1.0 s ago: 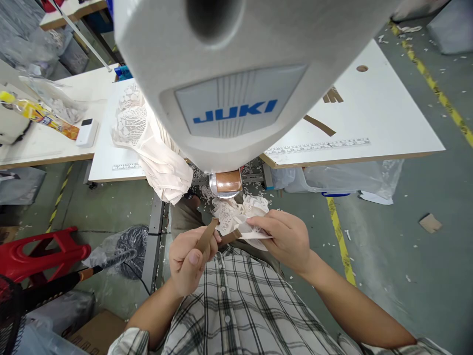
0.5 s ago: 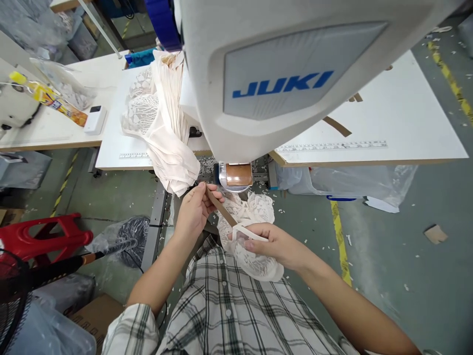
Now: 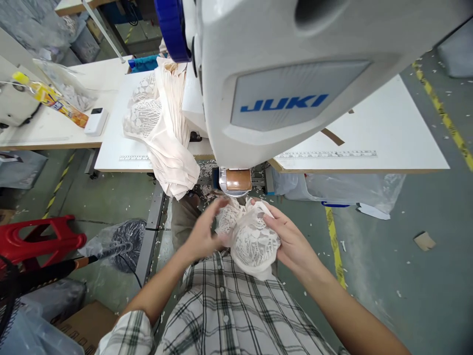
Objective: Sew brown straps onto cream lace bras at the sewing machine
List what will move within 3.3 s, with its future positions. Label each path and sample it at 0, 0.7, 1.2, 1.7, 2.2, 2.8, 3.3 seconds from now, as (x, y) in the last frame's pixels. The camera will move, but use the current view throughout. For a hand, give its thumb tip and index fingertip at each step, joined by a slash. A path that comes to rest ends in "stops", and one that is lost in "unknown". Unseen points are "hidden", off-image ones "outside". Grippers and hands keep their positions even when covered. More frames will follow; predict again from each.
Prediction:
cream lace bra: (248, 235) (244, 218) (240, 213) (240, 213) (240, 213) (240, 213) hidden
cream lace bra: (159, 138) (159, 138) (154, 137) (84, 108) (187, 184) (257, 234) (270, 237)
brown strap: (333, 137) (333, 137) (333, 137) (333, 137) (322, 112) (313, 150) (287, 206)
left hand: (236, 237)/(231, 201) (221, 229)/(224, 216) (131, 133)/(137, 146) (2, 102)/(29, 118) unknown
right hand: (257, 215)/(244, 204) (261, 214)/(264, 197) (246, 227)/(240, 210) (252, 214)/(246, 206) (321, 114)/(323, 110) (311, 155)/(301, 160) (290, 191)/(277, 193)

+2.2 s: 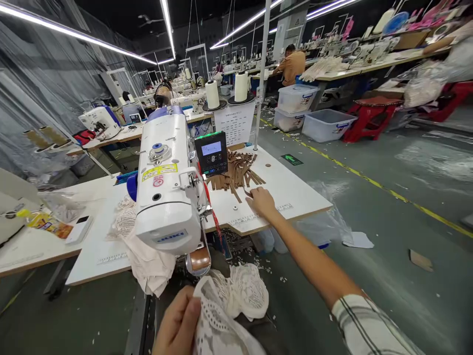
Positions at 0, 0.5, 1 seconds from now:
cream lace bra: (164, 276) (243, 320) (250, 318)
brown strap: (249, 194) (250, 222) (241, 277)
right hand: (248, 196)/(249, 193) (248, 227)/(249, 229) (236, 263)/(235, 265)

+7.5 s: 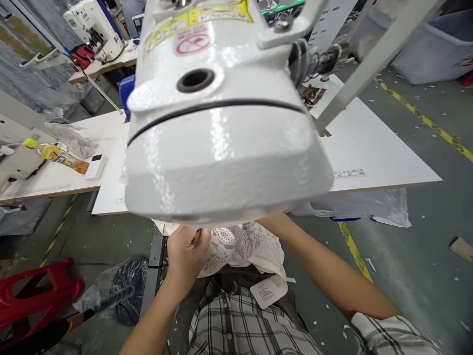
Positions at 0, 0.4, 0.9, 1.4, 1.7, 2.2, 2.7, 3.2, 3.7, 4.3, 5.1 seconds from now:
cream lace bra: (235, 248) (234, 250) (230, 265) (228, 273) (229, 270) (226, 275) (212, 342) (236, 293) (243, 281) (237, 287) (236, 333)
brown strap: hidden hidden (255, 330) (239, 335) (234, 327) (216, 328) hidden hidden hidden hidden hidden
brown strap: hidden hidden hidden hidden hidden hidden hidden hidden (275, 136) (269, 143) (259, 264)
left hand: (205, 226)/(201, 249) (206, 227)/(207, 233) (204, 252)/(201, 268) (202, 254)/(202, 268) (202, 256)/(201, 272) unknown

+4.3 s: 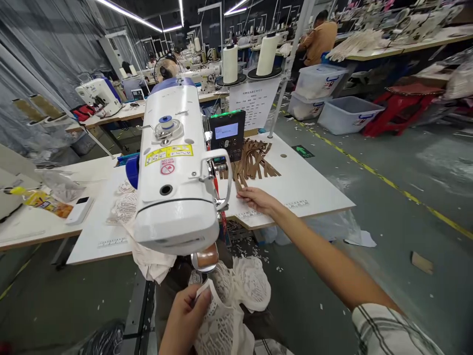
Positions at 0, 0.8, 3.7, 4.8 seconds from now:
cream lace bra: (220, 323) outside (222, 292) (225, 289)
brown strap: (238, 185) (233, 291) hidden hidden
left hand: (210, 288)/(209, 308) (212, 305)/(208, 329) (207, 261)/(199, 286) (207, 263)/(212, 269)
right hand: (238, 192)/(242, 193) (217, 320)/(216, 316) unknown

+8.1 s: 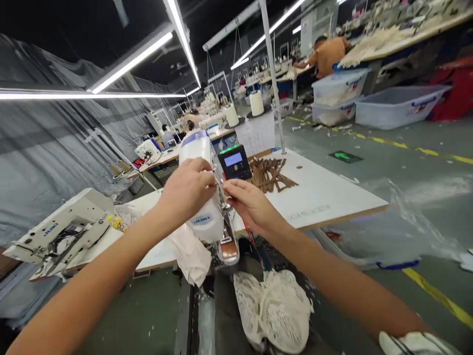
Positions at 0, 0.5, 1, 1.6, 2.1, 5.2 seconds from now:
sewing thread: (220, 184) (230, 193) (224, 190) (225, 188) (223, 191) (228, 250)
right hand: (225, 184)/(223, 189) (239, 207)/(229, 198) (232, 195)/(222, 196) (227, 198)/(223, 190) (224, 199)/(222, 202) unknown

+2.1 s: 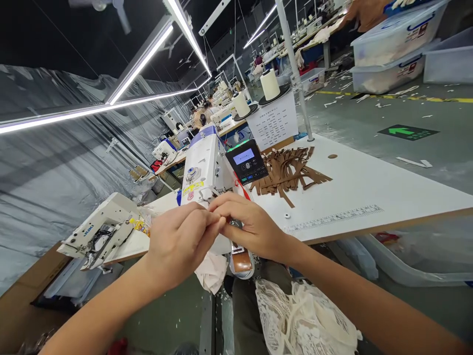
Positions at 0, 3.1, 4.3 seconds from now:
sewing thread: (216, 215) (238, 267) (234, 260)
left hand: (217, 220)/(212, 227) (237, 269)/(238, 268) (234, 265)/(237, 269)

